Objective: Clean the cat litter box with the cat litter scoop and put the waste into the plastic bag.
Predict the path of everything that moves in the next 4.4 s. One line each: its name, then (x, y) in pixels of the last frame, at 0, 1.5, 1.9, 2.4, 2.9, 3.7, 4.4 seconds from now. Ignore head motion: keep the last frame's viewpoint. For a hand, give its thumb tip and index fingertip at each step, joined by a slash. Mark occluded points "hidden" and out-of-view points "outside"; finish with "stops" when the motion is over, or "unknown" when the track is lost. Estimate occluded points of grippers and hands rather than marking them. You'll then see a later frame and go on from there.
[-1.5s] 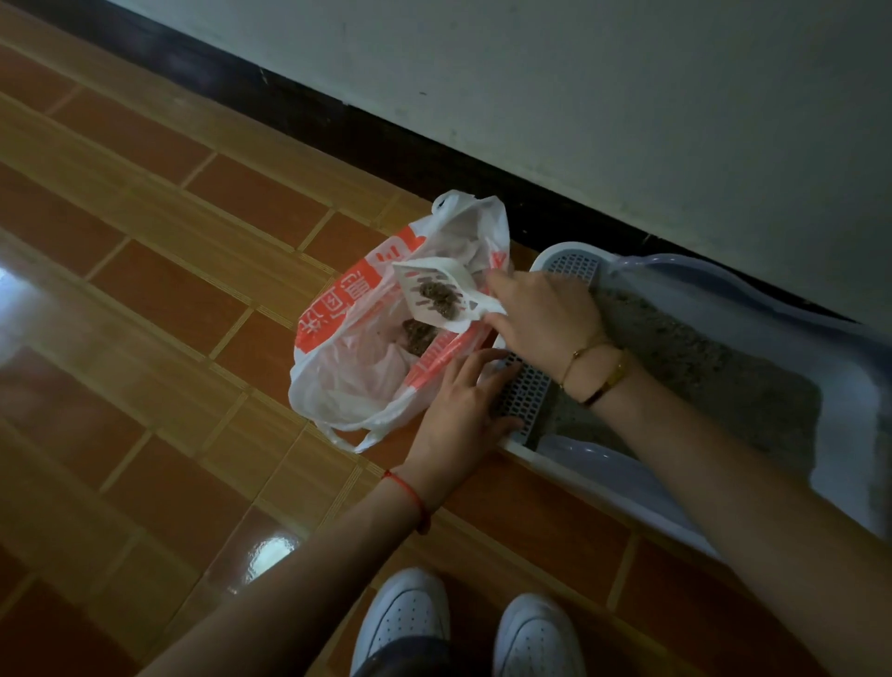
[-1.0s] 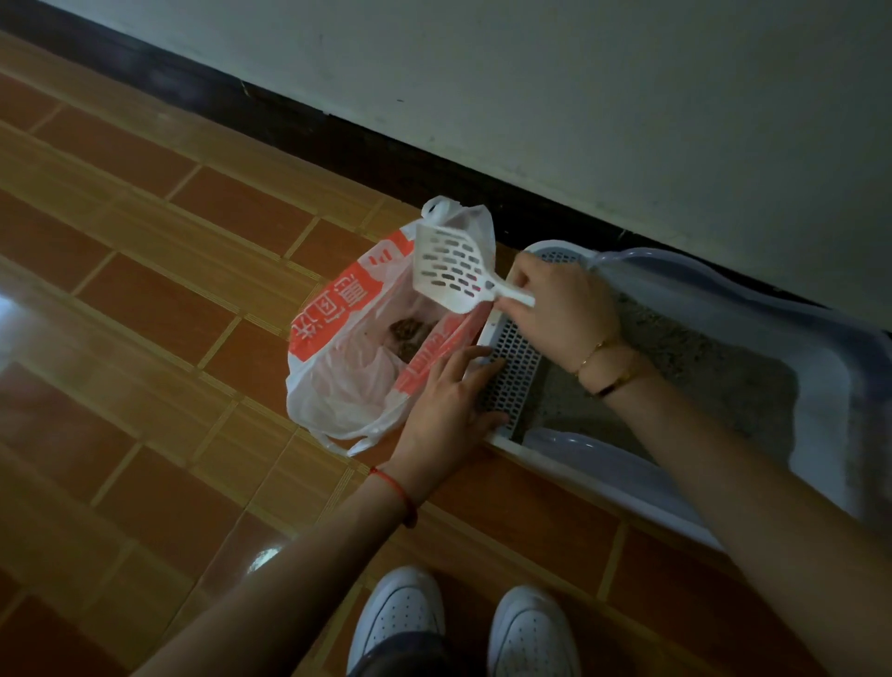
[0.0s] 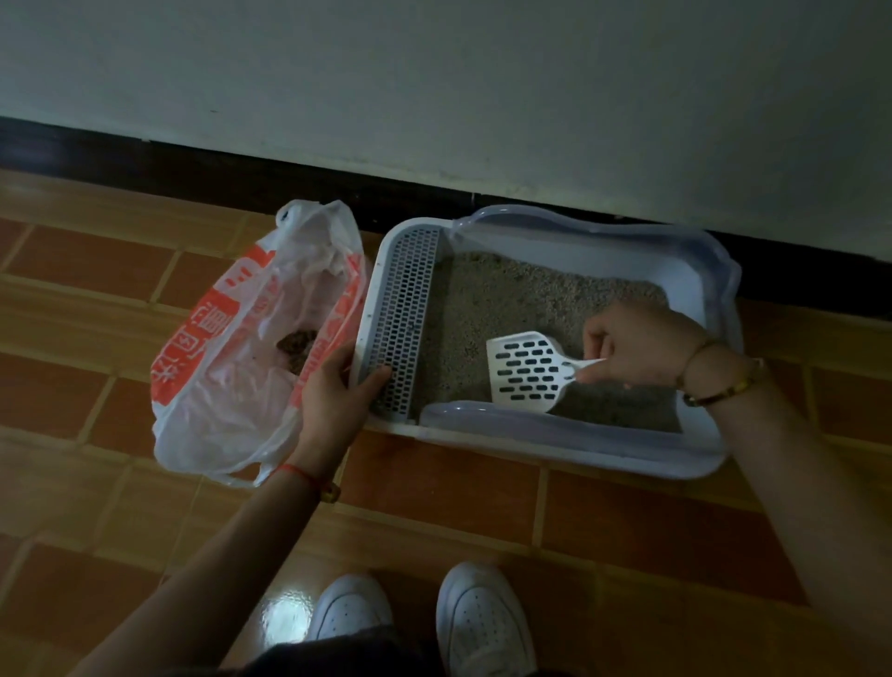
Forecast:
white slotted litter scoop: (551, 371) (489, 356) (467, 341) (459, 361) (524, 327) (352, 279) (317, 280)
left hand: (386, 366)/(373, 343) (384, 367)/(375, 346) (385, 368)/(375, 341) (385, 366)/(376, 344) (384, 367)/(371, 344) (347, 388)/(332, 359) (347, 387)/(337, 360)
right hand: (574, 375)/(591, 365) (511, 367)/(529, 360) (480, 346)/(498, 338) (471, 371)/(491, 372) (549, 350)/(559, 352) (366, 288)/(390, 281) (370, 300)/(356, 276)

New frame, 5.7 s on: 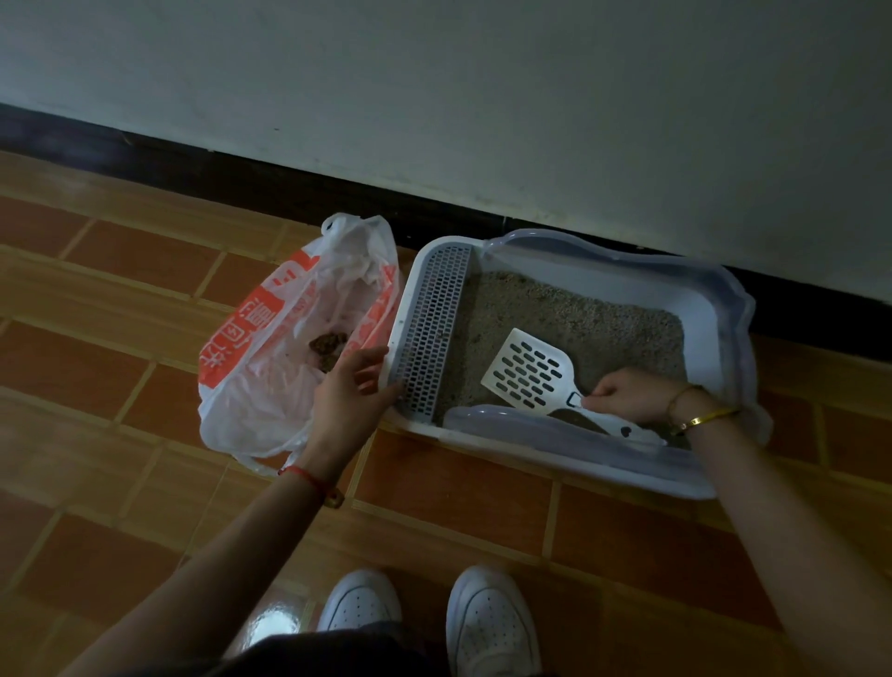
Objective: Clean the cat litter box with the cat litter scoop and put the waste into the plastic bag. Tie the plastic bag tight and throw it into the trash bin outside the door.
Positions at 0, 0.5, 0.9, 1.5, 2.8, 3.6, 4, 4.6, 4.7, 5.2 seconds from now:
white plastic bag with red print: (300, 342) (300, 342) (300, 342) (309, 343) (287, 326) (178, 247) (164, 177) (172, 214) (175, 220) (216, 234)
left hand: (398, 381)/(387, 348) (346, 371)/(338, 340) (269, 384)/(261, 356) (222, 415)/(195, 386) (254, 419)/(218, 348) (10, 165)/outside (80, 139)/(57, 4) (45, 48)/outside (84, 60)/outside (161, 104)/outside
right hand: (578, 399)/(600, 418) (502, 291)/(508, 313) (390, 261)/(398, 265) (372, 258)/(391, 230) (342, 212)/(345, 236) (254, 28)/(289, 80) outside/(254, 29) outside/(202, 28) (158, 24)/(200, 55) (209, 82)/(172, 54)

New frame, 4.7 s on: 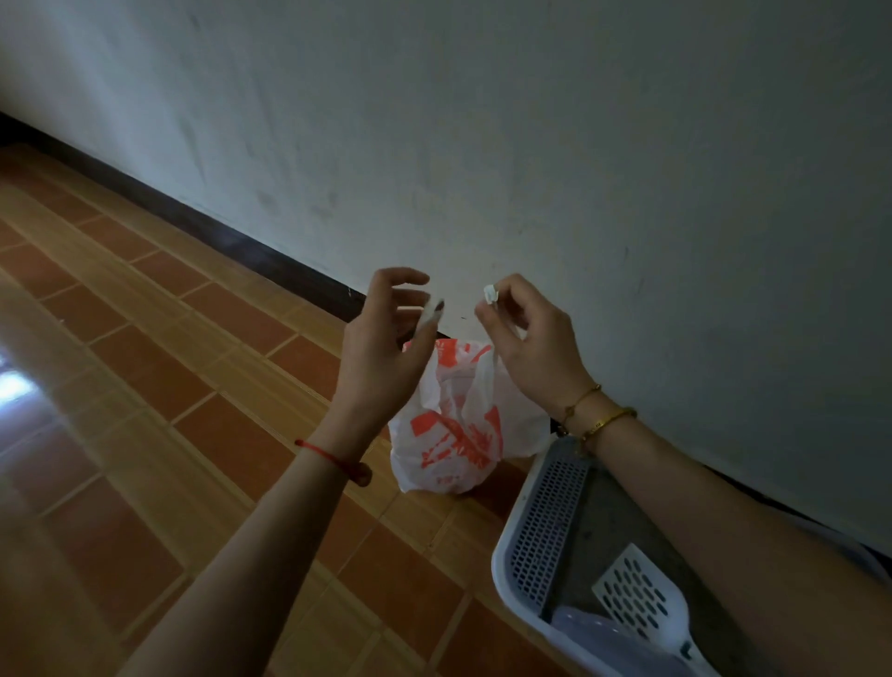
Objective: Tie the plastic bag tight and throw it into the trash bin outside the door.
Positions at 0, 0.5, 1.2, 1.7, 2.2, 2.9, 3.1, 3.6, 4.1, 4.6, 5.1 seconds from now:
white plastic bag with red print: (457, 412) (470, 422) (469, 446) (472, 452) (474, 454) (470, 458) (465, 447) (459, 436) (456, 442) (462, 426) (454, 391)
left hand: (440, 313)/(422, 276) (465, 338)/(460, 277) (476, 362)/(468, 341) (480, 361)/(500, 361) (465, 354)/(480, 360) (462, 376)/(470, 393) (455, 363)/(472, 373) (383, 377)/(400, 377) (366, 409)/(374, 406) (424, 347)/(438, 351) (435, 329)/(449, 334)
right hand: (483, 301)/(495, 316) (487, 325)/(472, 307) (481, 353)/(471, 350) (484, 351)/(484, 351) (472, 345)/(474, 348) (472, 367)/(483, 352) (468, 349)/(483, 369) (515, 380)/(530, 413) (556, 406)/(558, 432) (504, 355)/(509, 379) (480, 337)/(485, 356)

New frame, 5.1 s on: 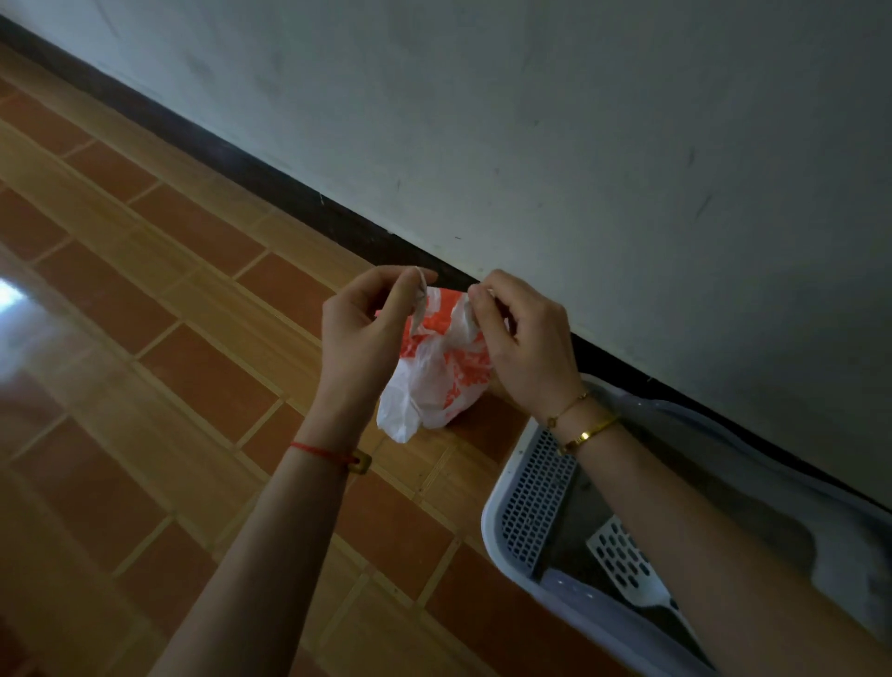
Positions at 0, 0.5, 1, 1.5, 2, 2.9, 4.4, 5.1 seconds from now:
white plastic bag with red print: (435, 363) outside hidden hidden hidden hidden hidden hidden
left hand: (410, 277)/(430, 281) outside unknown
right hand: (471, 288)/(477, 313) outside unknown

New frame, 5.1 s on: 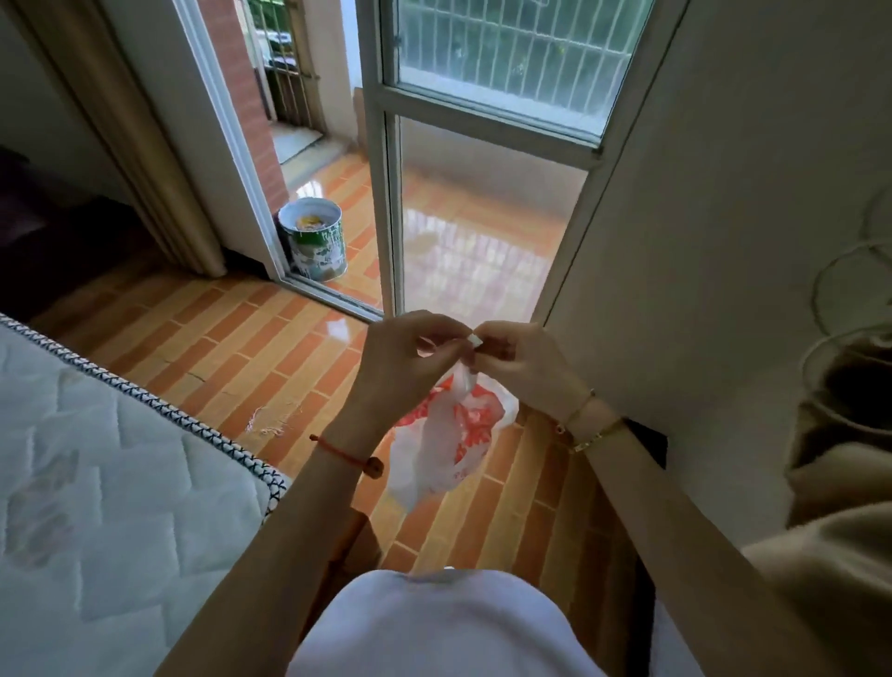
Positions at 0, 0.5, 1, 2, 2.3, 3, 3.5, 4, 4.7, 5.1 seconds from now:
white plastic bag with red print: (446, 433) (429, 326) (359, 256) (290, 177) (286, 162) (290, 156) (302, 176) (316, 199) stops
left hand: (468, 342)/(471, 334) (438, 230)/(437, 228) (343, 145)/(345, 141) (268, 83)/(270, 81) (266, 76)/(267, 74) (274, 80)/(276, 81) (288, 115)/(288, 119) (294, 148)/(296, 149) (279, 95)/(283, 99) (283, 71)/(287, 74)
right hand: (464, 351)/(460, 347) (436, 243)/(437, 244) (346, 158)/(352, 160) (272, 92)/(273, 92) (269, 85)/(269, 87) (275, 85)/(276, 92) (292, 112)/(290, 120) (303, 145)/(301, 151) (303, 96)/(305, 104) (309, 71)/(314, 79)

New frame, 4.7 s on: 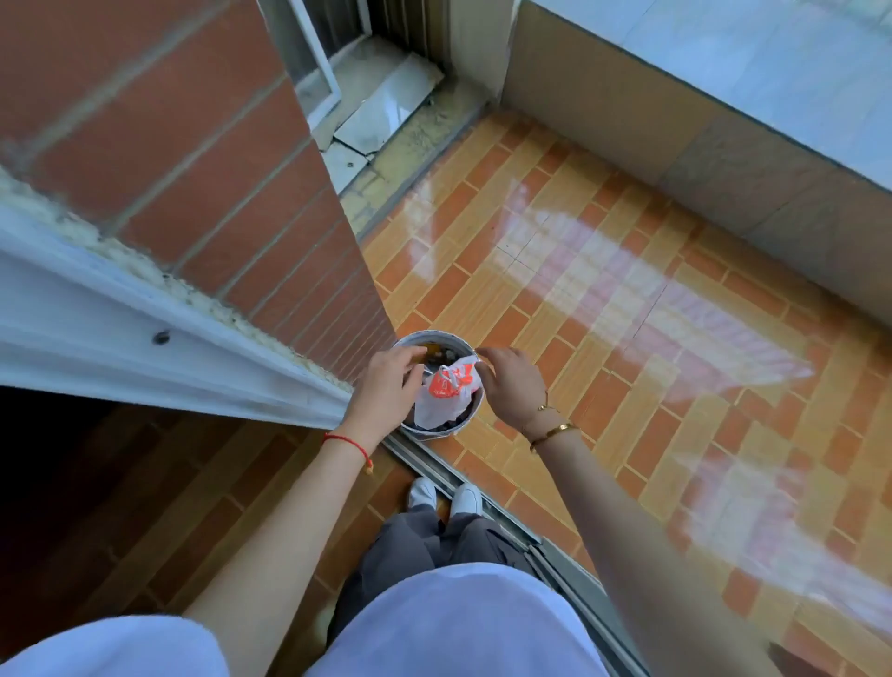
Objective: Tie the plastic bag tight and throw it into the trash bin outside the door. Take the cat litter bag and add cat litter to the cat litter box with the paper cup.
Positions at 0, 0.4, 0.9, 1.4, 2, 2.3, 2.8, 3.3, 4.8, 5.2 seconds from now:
left hand: (418, 362)/(425, 349) (447, 381)/(454, 358) (461, 444)/(483, 422) (464, 639)/(499, 615) outside outside outside unknown
right hand: (478, 362)/(478, 353) (530, 385)/(530, 370) (574, 503)/(588, 474) outside outside outside unknown

